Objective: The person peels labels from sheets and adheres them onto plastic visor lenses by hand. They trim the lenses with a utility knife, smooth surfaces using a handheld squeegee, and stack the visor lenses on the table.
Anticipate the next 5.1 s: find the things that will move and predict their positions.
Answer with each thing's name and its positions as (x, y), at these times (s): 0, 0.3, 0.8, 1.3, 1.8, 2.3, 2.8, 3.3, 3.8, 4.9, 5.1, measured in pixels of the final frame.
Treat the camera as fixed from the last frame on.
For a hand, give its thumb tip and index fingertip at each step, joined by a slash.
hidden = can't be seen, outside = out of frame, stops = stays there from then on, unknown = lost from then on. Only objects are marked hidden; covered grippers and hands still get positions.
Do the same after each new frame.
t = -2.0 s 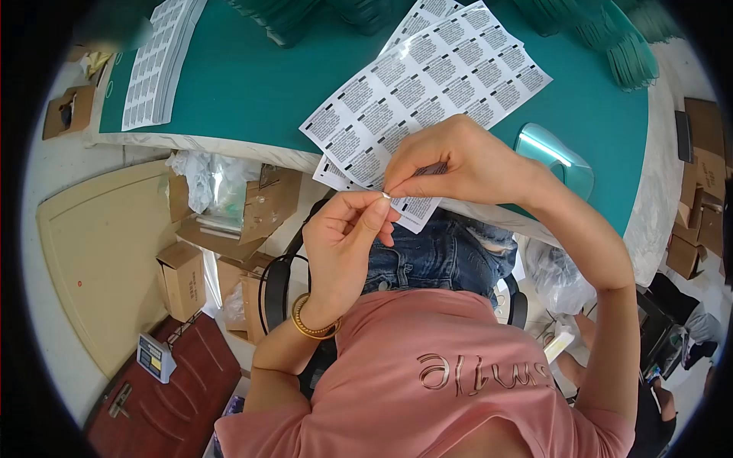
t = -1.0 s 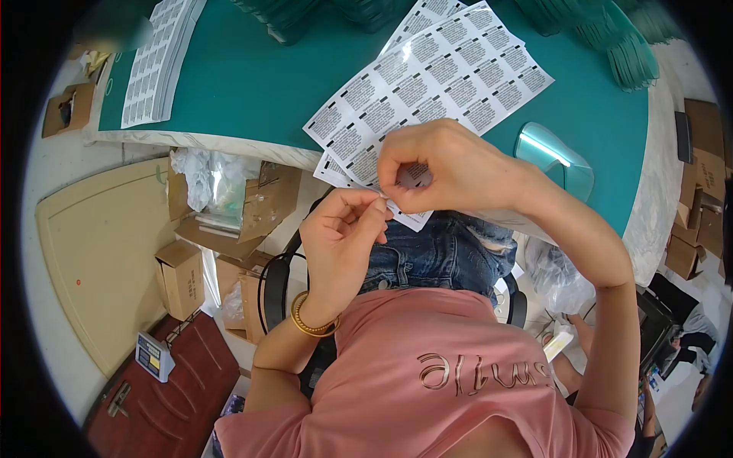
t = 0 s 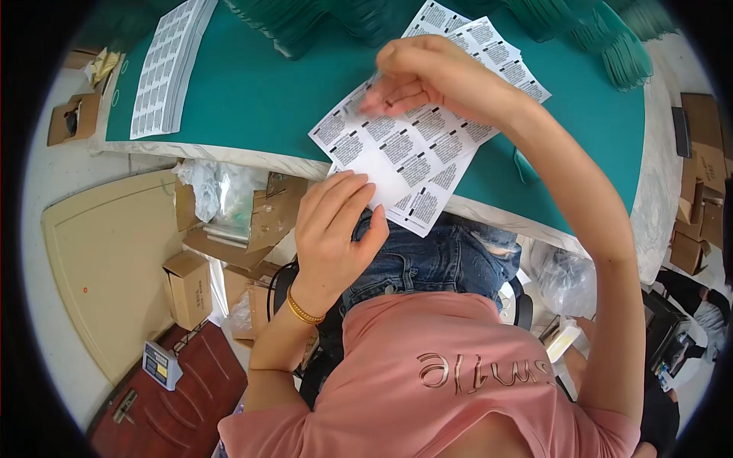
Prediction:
white sheet of printed labels: (421, 131) (435, 100) stops
small clear printed label: (366, 101) (437, 75) (492, 123) (580, 153) (640, 176) (616, 184) (589, 168) stops
small clear printed label: (352, 116) (398, 82) (458, 117) (531, 175) hidden hidden hidden hidden hidden hidden hidden
left hand: (375, 209)/(370, 190) (385, 198)/(383, 179) (451, 121)/(478, 104) (558, 168)/(545, 125) (561, 195)/(562, 186) (551, 184)/(553, 178) (557, 203)/(562, 194) (561, 198)/(563, 191) (564, 198)/(567, 190) (567, 221)/(579, 214) (557, 217)/(567, 208)
right hand: (381, 64)/(381, 90) (449, 50)/(435, 65) (518, 207)/(528, 179) (579, 156)/(565, 151) (635, 181)/(632, 182) (612, 188)/(605, 187) (581, 164)/(575, 171) (582, 168)/(578, 178) (583, 169)/(579, 180) (667, 152)/(665, 147) (662, 67)/(662, 56)

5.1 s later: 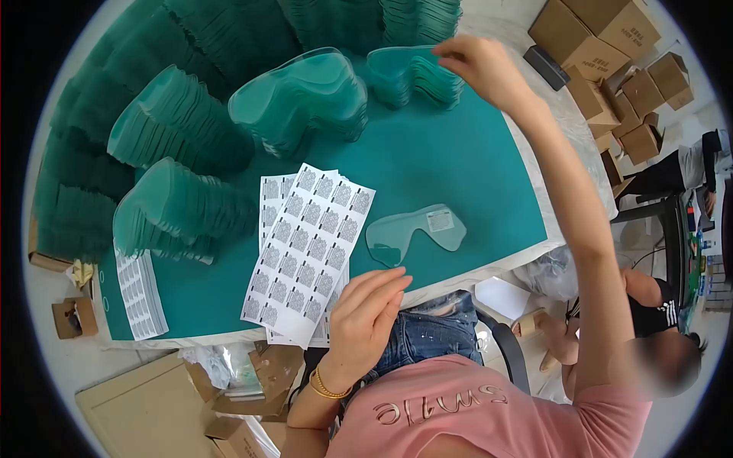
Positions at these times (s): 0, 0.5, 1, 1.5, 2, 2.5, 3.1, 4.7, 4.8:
left hand: (398, 293)/(405, 280) (387, 298)/(390, 285) (388, 286)/(392, 270) unknown
right hand: (445, 61)/(440, 50) (420, 58)/(412, 41) (425, 53)/(421, 38) (423, 54)/(419, 39) (416, 58)/(410, 40) (408, 75)/(394, 38) (456, 77)/(451, 41) (424, 53)/(426, 42) (423, 53)/(427, 42)

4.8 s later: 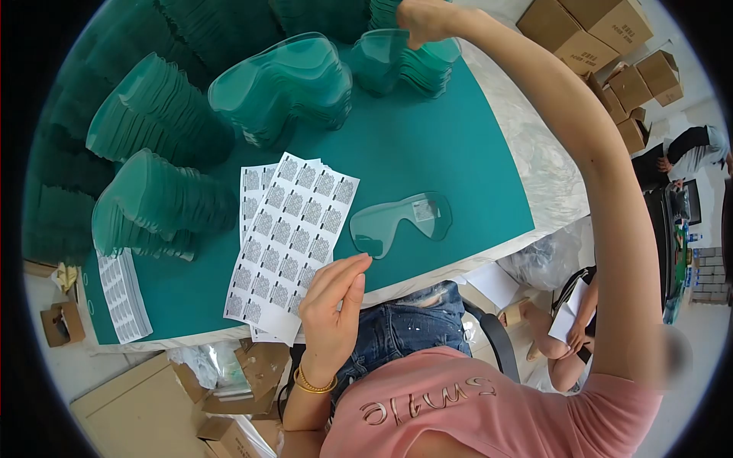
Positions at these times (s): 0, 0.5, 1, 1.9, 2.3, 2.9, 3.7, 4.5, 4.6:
small clear printed label: hidden hidden hidden hidden (457, 257) hidden hidden (441, 242) (418, 250)
clear plastic visor lens: (405, 48) (404, 45) (406, 43) (477, 108) (571, 140) (597, 187) (578, 188) (569, 168) (550, 153)
clear plastic visor lens: (405, 49) (404, 46) (406, 44) (476, 109) (571, 140) (597, 187) (578, 188) (569, 168) (550, 153)
right hand: (411, 40)/(415, 30) (410, 45)/(416, 34) (410, 43)/(417, 33) (490, 112)/(483, 92) (579, 142)/(540, 118) (610, 198)/(568, 165) (589, 196)/(549, 174) (577, 174)/(536, 146) (551, 159)/(523, 136)

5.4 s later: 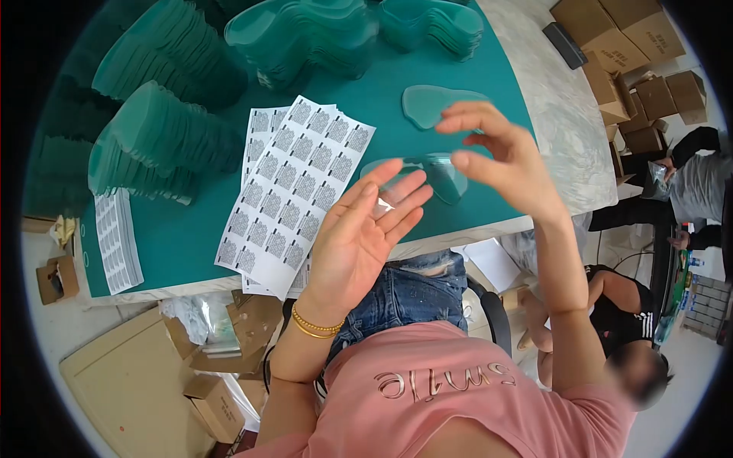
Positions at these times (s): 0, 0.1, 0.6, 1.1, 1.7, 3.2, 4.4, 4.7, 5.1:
small clear printed label: (383, 206) (388, 209) (287, 236) (262, 280) hidden hidden hidden hidden hidden
clear plastic visor lens: (443, 101) (443, 101) (443, 101) (443, 101) (443, 101) (458, 96) (447, 91) (458, 100) (463, 97)
clear plastic visor lens: (443, 101) (443, 101) (443, 101) (443, 101) (443, 101) (458, 96) (447, 91) (458, 100) (463, 97)
left hand: (368, 185)/(396, 163) (370, 193)/(397, 171) (237, 291)/(237, 259) (228, 317)/(228, 306) (269, 303)/(262, 281) (407, 92)/(408, 98) (434, 93)/(427, 102) (437, 88)/(434, 94) (437, 85)/(433, 91)
right hand: (452, 164)/(443, 129) (439, 198)/(428, 156) (301, 229)/(303, 221) (263, 274)/(271, 267) (381, 154)/(386, 148) (470, 104)/(460, 82) (460, 111)/(441, 64) (462, 109)/(462, 85) (475, 129)/(454, 63)

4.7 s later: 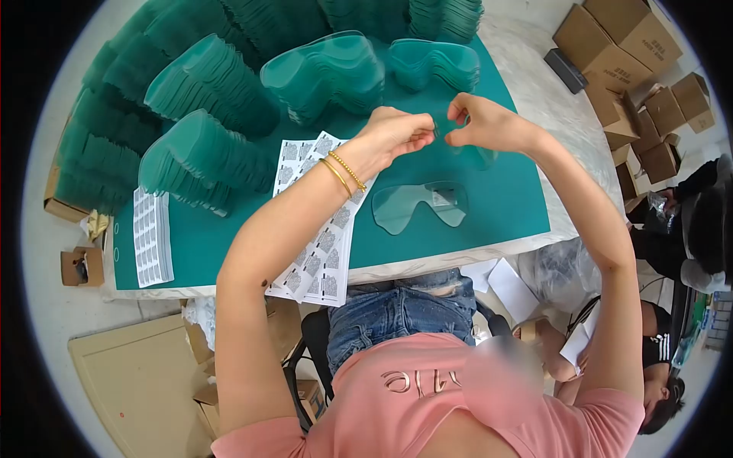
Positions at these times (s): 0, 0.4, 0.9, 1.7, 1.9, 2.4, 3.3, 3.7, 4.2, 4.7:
clear plastic visor lens: (451, 133) (456, 130) (474, 125) (531, 108) (529, 109) (507, 115) (491, 133) (490, 133) (484, 134) (441, 112)
clear plastic visor lens: (451, 133) (456, 130) (474, 125) (532, 108) (531, 110) (511, 116) (495, 133) (495, 134) (492, 135) (517, 123)
left hand: (433, 124)/(432, 129) (433, 121)/(431, 126) (446, 111)/(443, 115) (508, 109)/(502, 103) (520, 116)/(507, 105) (508, 122)/(499, 114) (490, 132)/(484, 135) (490, 131)/(485, 139) (483, 131)/(481, 140) (441, 105)/(457, 111)
right hand: (453, 140)/(455, 120) (468, 157)/(447, 101) (482, 144)/(470, 106) (527, 111)/(514, 89) (527, 114)/(515, 94) (510, 118)/(506, 114) (496, 134)/(488, 131) (496, 134)/(490, 135) (495, 133)/(487, 130) (523, 125)/(524, 110)

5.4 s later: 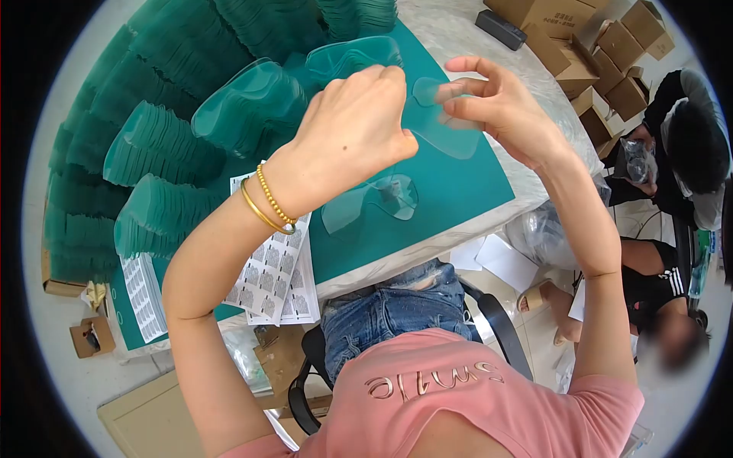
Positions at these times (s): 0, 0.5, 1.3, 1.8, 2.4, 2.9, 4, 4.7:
clear plastic visor lens: (421, 114) (444, 177) (483, 172) (460, 175) (261, 311) stops
black and white utility knife: hidden hidden hidden hidden hidden hidden (92, 332) (70, 333)
left hand: (396, 131)/(385, 100) (321, 177)/(361, 178) (332, 175)/(353, 176) (301, 211)/(321, 205) (162, 378)/(158, 368) (147, 387)/(142, 384) (92, 340)/(91, 339) (85, 369)/(85, 358)
right hand: (451, 106)/(448, 74) (493, 171)/(489, 138) (510, 167)/(517, 150) (498, 170)/(502, 148) (388, 157)/(377, 136) (179, 379)/(166, 376) (202, 336)/(182, 324) (143, 392)/(104, 353)

